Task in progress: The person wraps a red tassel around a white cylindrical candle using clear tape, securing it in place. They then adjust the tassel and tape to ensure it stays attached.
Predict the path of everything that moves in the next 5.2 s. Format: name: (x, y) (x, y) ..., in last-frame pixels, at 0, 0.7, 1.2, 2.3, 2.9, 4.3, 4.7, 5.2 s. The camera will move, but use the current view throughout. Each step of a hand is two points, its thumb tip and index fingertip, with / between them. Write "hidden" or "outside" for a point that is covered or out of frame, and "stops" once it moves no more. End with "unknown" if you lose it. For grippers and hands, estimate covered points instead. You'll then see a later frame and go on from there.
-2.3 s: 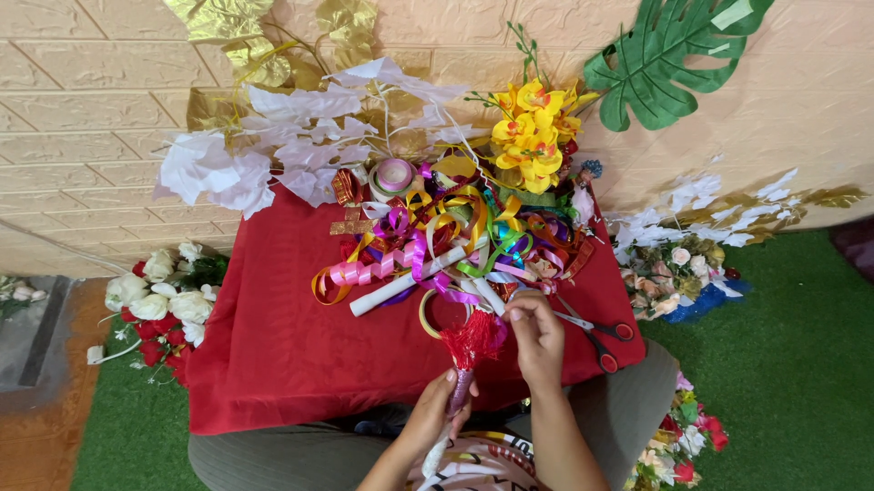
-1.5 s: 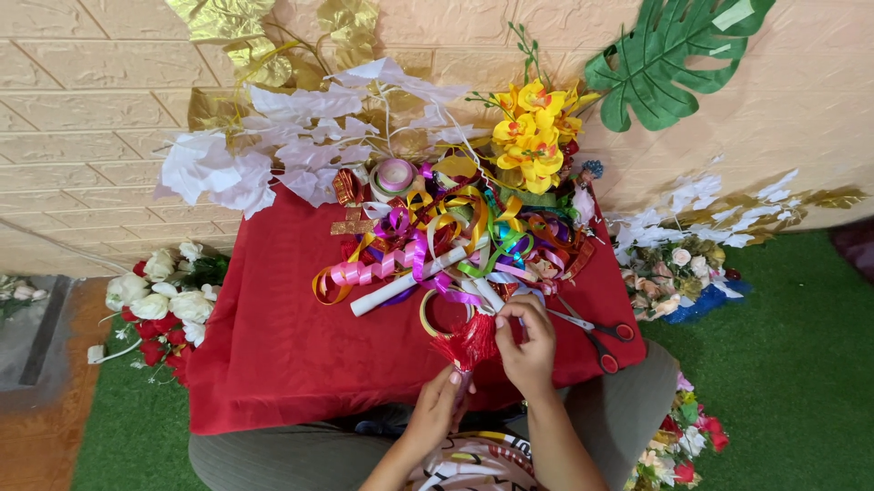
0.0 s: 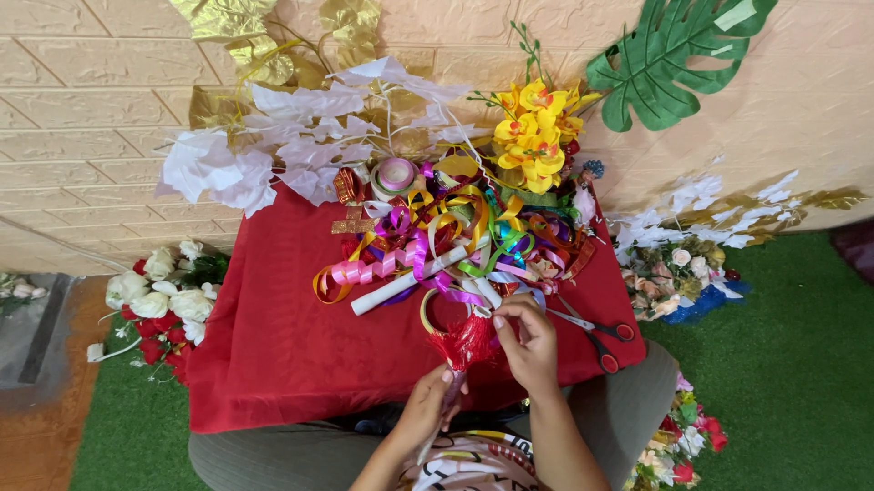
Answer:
white candle with pink glitter wrap and red tassel: (456, 371) (459, 387) (459, 406) (413, 352) (446, 354) (445, 351) (453, 357) (439, 355)
small white strip of tape: hidden hidden hidden (509, 328) (489, 347) (476, 351) (481, 345) (486, 337)
left hand: (449, 369)/(464, 393) (449, 384)/(461, 419) (446, 398)/(454, 437) (436, 361)/(429, 363) (477, 362)/(462, 353) (464, 360)/(458, 355) (459, 374)/(457, 367) (449, 369)/(441, 371)
right hand: (496, 317)/(495, 317) (498, 328)/(496, 334) (505, 337)/(498, 344) (519, 320)/(517, 315) (486, 342)/(489, 346) (474, 348)/(475, 349) (484, 345)/(478, 334) (495, 330)/(494, 331)

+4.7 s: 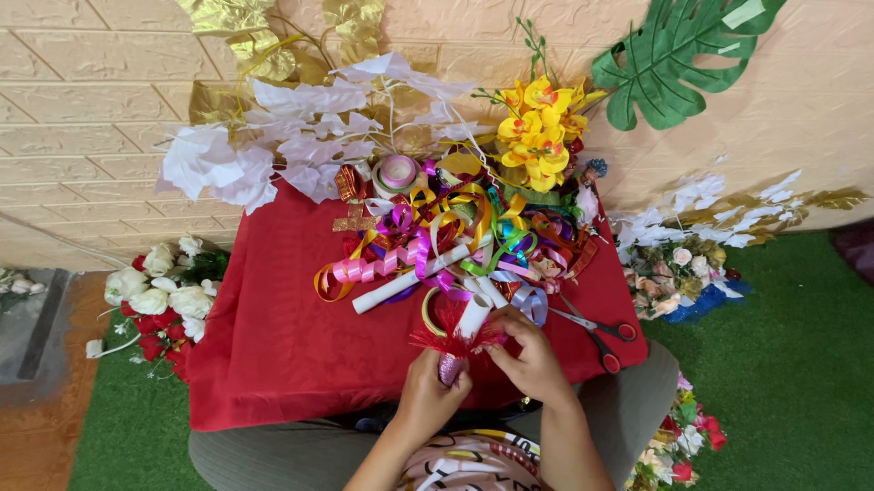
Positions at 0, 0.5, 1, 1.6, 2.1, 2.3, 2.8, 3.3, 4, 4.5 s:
white candle with pink glitter wrap and red tassel: (453, 355) (440, 352) (440, 347) (437, 342) (450, 342) (453, 344) (440, 341) (437, 339) (452, 343) (422, 336)
small white strip of tape: (482, 343) (488, 334) (508, 318) (490, 328) (477, 333) (473, 337) (482, 330) (471, 336) (473, 335) (547, 290)
left hand: (459, 372)/(458, 365) (450, 367)/(442, 368) (454, 360)/(463, 340) (457, 346)/(452, 354) (478, 350)/(475, 342) (479, 348)/(480, 339) (467, 345)/(464, 351) (465, 341)/(462, 335) (476, 347)/(475, 343) (446, 336)/(444, 340)
right hand: (485, 343)/(479, 331) (496, 328)/(496, 329) (520, 316)/(518, 317) (500, 325)/(497, 327) (487, 329)/(486, 329) (482, 332)/(480, 331) (494, 327)/(491, 328) (483, 331)/(481, 334) (485, 330)/(482, 330) (557, 294)/(557, 289)

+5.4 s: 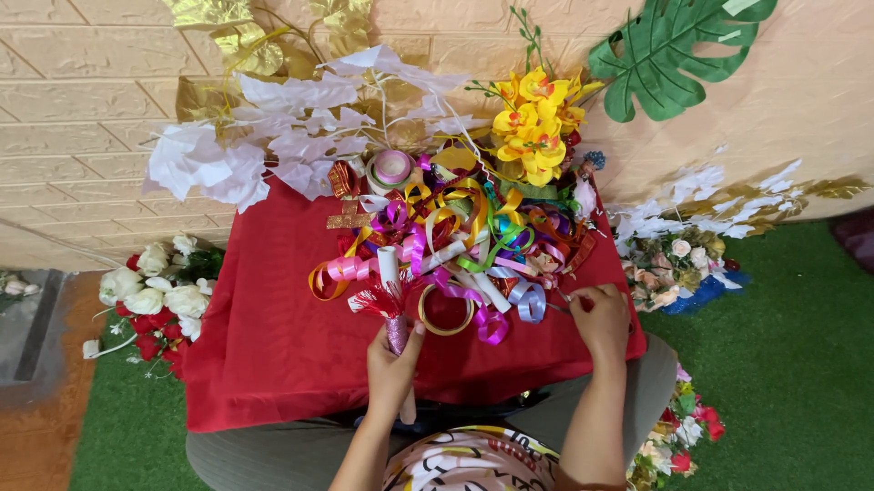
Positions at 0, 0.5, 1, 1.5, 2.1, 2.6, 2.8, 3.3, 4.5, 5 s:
white candle with pink glitter wrap and red tassel: (396, 325) (394, 325) (389, 322) (390, 331) (430, 342) (427, 339) (424, 339) (433, 347) (494, 365) (487, 357)
left hand: (420, 326)/(419, 329) (419, 326)/(418, 331) (410, 319)/(417, 315) (414, 332)/(420, 323) (460, 352)/(456, 344) (456, 347)/(452, 332) (453, 347)/(448, 329) (429, 356)/(434, 365) (490, 374)/(480, 355) (486, 369)/(472, 349)
right hand: (575, 297)/(573, 297) (573, 301)/(570, 299) (541, 306)/(534, 300) (447, 354)/(442, 327) (485, 336)/(473, 322) (472, 348)/(464, 328) (475, 344)/(464, 336) (512, 321)/(506, 311) (521, 309)/(516, 307) (519, 332)/(512, 317)

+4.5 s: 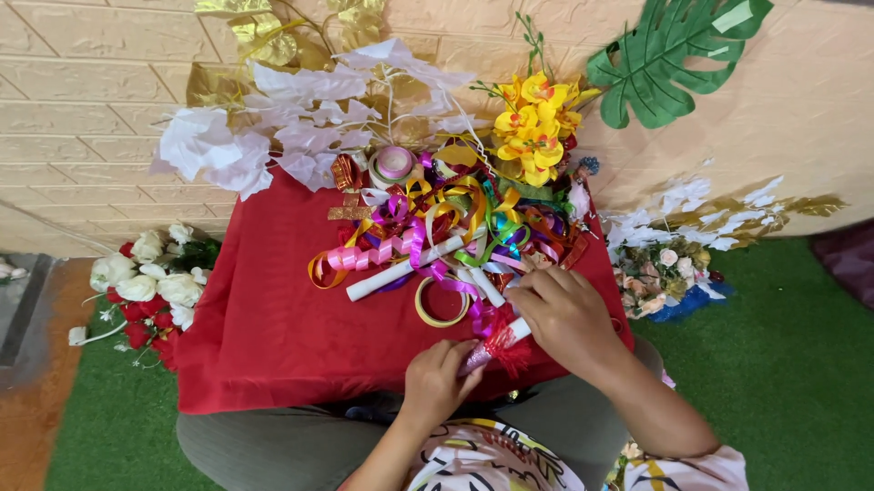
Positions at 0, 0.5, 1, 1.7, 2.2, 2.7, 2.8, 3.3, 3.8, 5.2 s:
white candle with pink glitter wrap and red tassel: (486, 352) (480, 345) (484, 349) (488, 355) (492, 356) (486, 357) (482, 358) (465, 366) (461, 365) (458, 361)
left hand: (482, 363)/(473, 343) (478, 358)/(466, 338) (484, 365)/(472, 341) (488, 376)/(488, 349) (486, 372)/(491, 351) (479, 368)/(482, 380) (475, 365)/(482, 377) (456, 367)/(483, 372) (451, 366)/(470, 377) (425, 345)/(434, 322)
right hand: (515, 298)/(510, 295) (512, 320)/(505, 306) (513, 341)/(507, 309) (519, 336)/(504, 321) (522, 345)/(504, 321) (562, 336)/(561, 318) (535, 348)/(532, 332) (528, 329)/(528, 304) (485, 369)/(478, 355) (460, 366)/(494, 315)

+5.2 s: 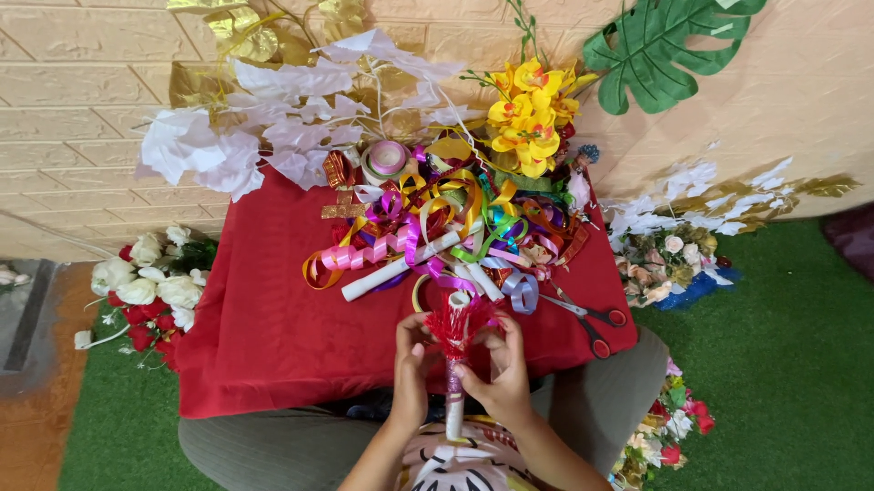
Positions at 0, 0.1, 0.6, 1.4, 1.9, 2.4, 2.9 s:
white candle with pink glitter wrap and red tassel: (455, 360) (452, 357) (448, 353) (452, 356) (449, 354) (450, 349) (446, 341)
left hand: (420, 346)/(430, 321) (426, 342)/(440, 320) (436, 341)/(446, 319) (438, 348)/(449, 324) (434, 350)/(447, 327) (436, 347)/(449, 329) (439, 344)/(450, 329)
right hand: (457, 366)/(491, 313) (453, 366)/(485, 316) (452, 372)/(482, 324) (479, 344)/(469, 329) (489, 334)/(476, 334) (492, 336)/(483, 335) (476, 346)/(463, 343)

